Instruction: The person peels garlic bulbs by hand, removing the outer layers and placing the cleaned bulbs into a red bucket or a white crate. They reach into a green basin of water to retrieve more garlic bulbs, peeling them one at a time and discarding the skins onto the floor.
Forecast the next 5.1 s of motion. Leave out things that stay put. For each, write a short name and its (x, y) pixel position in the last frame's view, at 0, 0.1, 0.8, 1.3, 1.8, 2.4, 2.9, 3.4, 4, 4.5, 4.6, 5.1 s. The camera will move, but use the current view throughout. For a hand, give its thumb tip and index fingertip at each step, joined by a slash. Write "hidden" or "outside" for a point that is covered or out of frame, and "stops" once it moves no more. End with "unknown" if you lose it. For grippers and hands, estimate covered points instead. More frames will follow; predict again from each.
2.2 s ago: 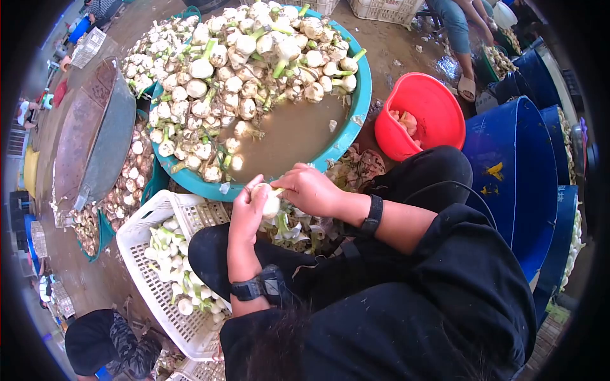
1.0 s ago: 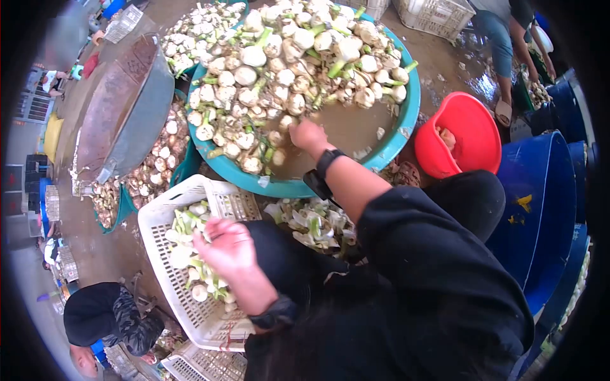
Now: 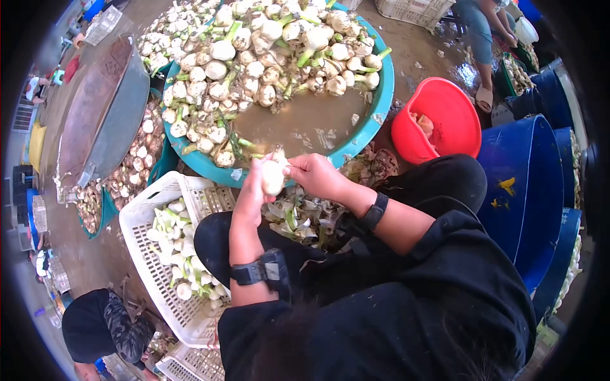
garlic bulb: (272, 176) (280, 177) (248, 174) (242, 190) (181, 224) hidden hidden hidden hidden hidden hidden hidden
garlic bulb: hidden hidden (286, 152) (286, 152) (286, 152) (274, 168) (270, 171) (288, 176) (268, 172) (249, 184) (255, 182) hidden
garlic bulb: hidden hidden (274, 142) (274, 142) (274, 142) (274, 142) (274, 142) (274, 142) (274, 142) (274, 142) (274, 142) (262, 138)
garlic skin: hidden hidden (324, 149) (337, 124) (285, 174) hidden hidden hidden hidden hidden hidden hidden
left hand: (264, 162)/(273, 156) (287, 178)/(279, 159) (232, 175)/(247, 170) (233, 183)/(239, 189) (172, 224)/(178, 219) (258, 161)/(270, 160) (275, 161)/(267, 160) (281, 173)/(277, 160) (249, 172)/(247, 171) (227, 179)/(238, 181) (233, 178)/(243, 178) (214, 166)/(231, 170)
right hand: (290, 167)/(292, 171) (292, 161)/(293, 162) (338, 156)/(328, 134) (352, 124)/(346, 126) (281, 165)/(288, 183) (274, 141)/(275, 134) (296, 190)/(303, 189) (293, 174)/(294, 174) (305, 208)/(305, 199) (300, 213)/(293, 198) (269, 201)/(272, 177) (265, 135)/(265, 149)

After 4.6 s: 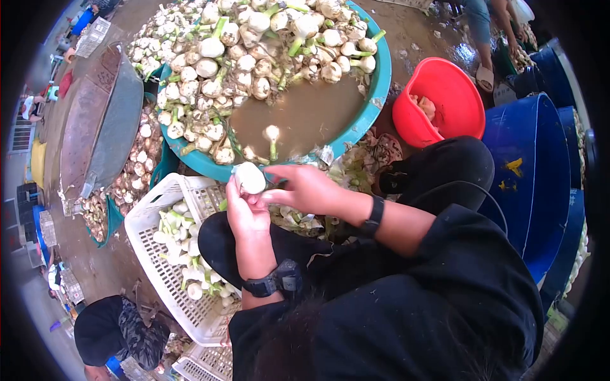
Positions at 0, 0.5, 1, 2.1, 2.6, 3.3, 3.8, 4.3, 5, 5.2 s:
garlic bulb: (272, 132) (259, 132) (269, 168) (232, 177) hidden hidden hidden hidden hidden hidden
garlic bulb: (249, 151) (249, 151) (249, 151) (249, 151) (256, 154) (270, 174) (285, 168) (251, 172) (453, 87) (460, 97)
left hand: (231, 176)/(240, 175) (211, 165)/(229, 167) (258, 148)/(267, 151) (219, 178)/(229, 176) (225, 171)/(240, 173) (255, 156)/(266, 149) (288, 178)/(287, 166) (239, 170)/(251, 164) (259, 159)/(271, 162) (273, 151)/(274, 152)
right hand: (268, 197)/(270, 171) (261, 129)/(263, 143) (281, 179)/(287, 180) (314, 175)/(319, 173) (263, 151)/(261, 144) (284, 165)/(287, 181) (297, 155)/(292, 161) (331, 168)/(333, 164) (356, 35)/(327, 43) (292, 54)/(304, 56)

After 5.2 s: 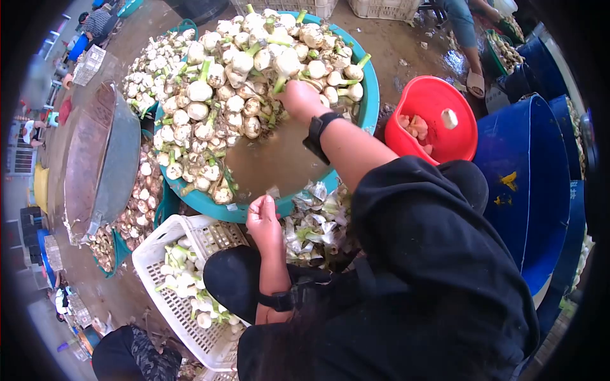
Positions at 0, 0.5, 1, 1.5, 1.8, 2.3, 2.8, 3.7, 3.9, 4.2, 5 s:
garlic bulb: hidden (263, 212) (269, 213) (280, 223) (281, 210) (224, 227) hidden hidden hidden hidden hidden
garlic bulb: hidden (297, 180) (297, 180) (297, 180) (297, 180) (297, 180) (281, 182) (277, 221) (279, 217) (255, 222) hidden
left hand: (266, 195)/(268, 195) (254, 195)/(260, 189) (259, 197)/(270, 190) (282, 207)/(277, 198) (286, 218)/(280, 201) (218, 228)/(223, 221) (258, 205)/(254, 203) (282, 216)/(273, 196) (280, 220)/(278, 206) (246, 214)/(253, 207) (168, 273)/(180, 267)
right hand: (278, 93)/(290, 93) (279, 218)/(283, 216) (285, 218)/(292, 218) (287, 207)/(286, 205) (289, 199)/(286, 206) (317, 225)/(304, 219) (284, 176)/(283, 168) (288, 201)/(293, 207) (288, 194)/(284, 201) (306, 231)/(300, 229) (274, 115)/(269, 107)

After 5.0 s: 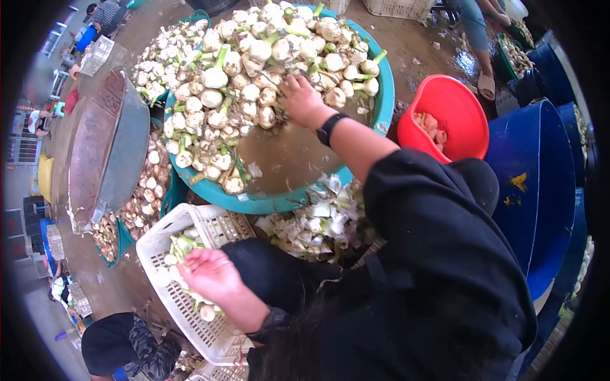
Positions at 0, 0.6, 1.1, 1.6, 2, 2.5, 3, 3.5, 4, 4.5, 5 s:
garlic bulb: hidden (283, 186) (288, 204) (299, 200) (283, 198) (277, 210) (210, 235) hidden hidden hidden hidden
garlic bulb: hidden hidden (320, 177) (320, 177) (320, 177) (320, 177) (320, 177) (274, 211) (308, 228) (314, 225) (303, 233)
left hand: (175, 262)/(189, 256) (267, 176)/(271, 170) (278, 186)/(290, 184) (303, 214)/(305, 200) (259, 198)/(260, 194) (254, 199)/(259, 197) (204, 242)/(215, 236) (256, 186)/(272, 187) (294, 198)/(289, 193) (247, 209)/(254, 204) (274, 201)/(285, 194)
right hand: (290, 105)/(285, 97) (285, 169)/(290, 157) (310, 195)/(309, 203) (310, 186)/(309, 194) (319, 218)/(316, 217) (301, 202)/(289, 195) (282, 201)/(292, 186) (292, 210)/(302, 208) (301, 196)/(301, 196) (332, 206)/(317, 209) (328, 189)/(317, 196)

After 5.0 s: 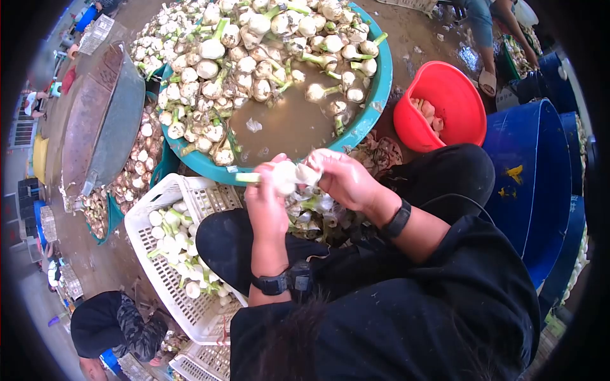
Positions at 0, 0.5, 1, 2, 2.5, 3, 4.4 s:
garlic bulb: (283, 177) (202, 205) hidden hidden hidden hidden hidden
garlic bulb: (315, 92) (315, 92) (276, 120) (284, 183) (276, 168) (240, 185) hidden
garlic bulb: hidden hidden hidden (287, 124) (287, 124) (287, 124) (270, 172)
left hand: (262, 167)/(274, 161) (184, 207)/(190, 197) (238, 150)/(252, 153) (292, 178)/(265, 155) (263, 166)/(259, 156) (223, 179)/(234, 177) (256, 159)/(264, 153)
right hand: (317, 155)/(305, 162) (323, 187)/(320, 181) (289, 118)/(302, 126) (294, 172)/(293, 167) (306, 154)/(291, 156) (371, 107)/(350, 104) (285, 166)/(289, 176)

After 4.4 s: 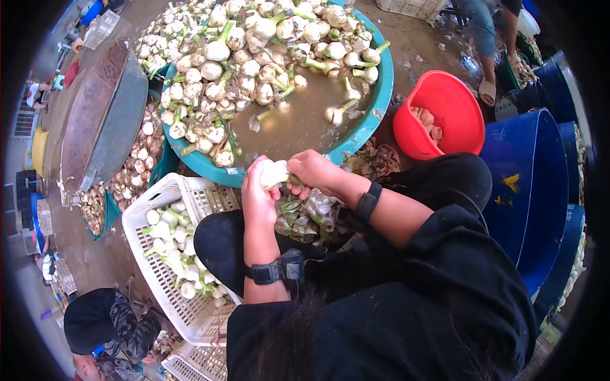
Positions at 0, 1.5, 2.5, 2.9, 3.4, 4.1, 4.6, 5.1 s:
garlic bulb: (272, 174) (163, 227) hidden hidden hidden hidden hidden hidden
garlic bulb: (334, 114) (334, 114) (276, 170) (283, 171) (292, 170) (253, 193) hidden hidden
left hand: (257, 161)/(265, 156) (156, 245)/(173, 245) (270, 153)/(277, 156) (276, 155)/(282, 153) (287, 177)/(288, 167) (215, 180)/(238, 180) (174, 213)/(169, 208) (266, 152)/(259, 148)
right hand: (286, 170)/(289, 179) (304, 149)/(311, 138) (294, 182)/(300, 181) (295, 171)/(299, 173) (293, 159)/(290, 170) (267, 203)/(275, 178) (322, 116)/(326, 94) (283, 173)/(290, 170)

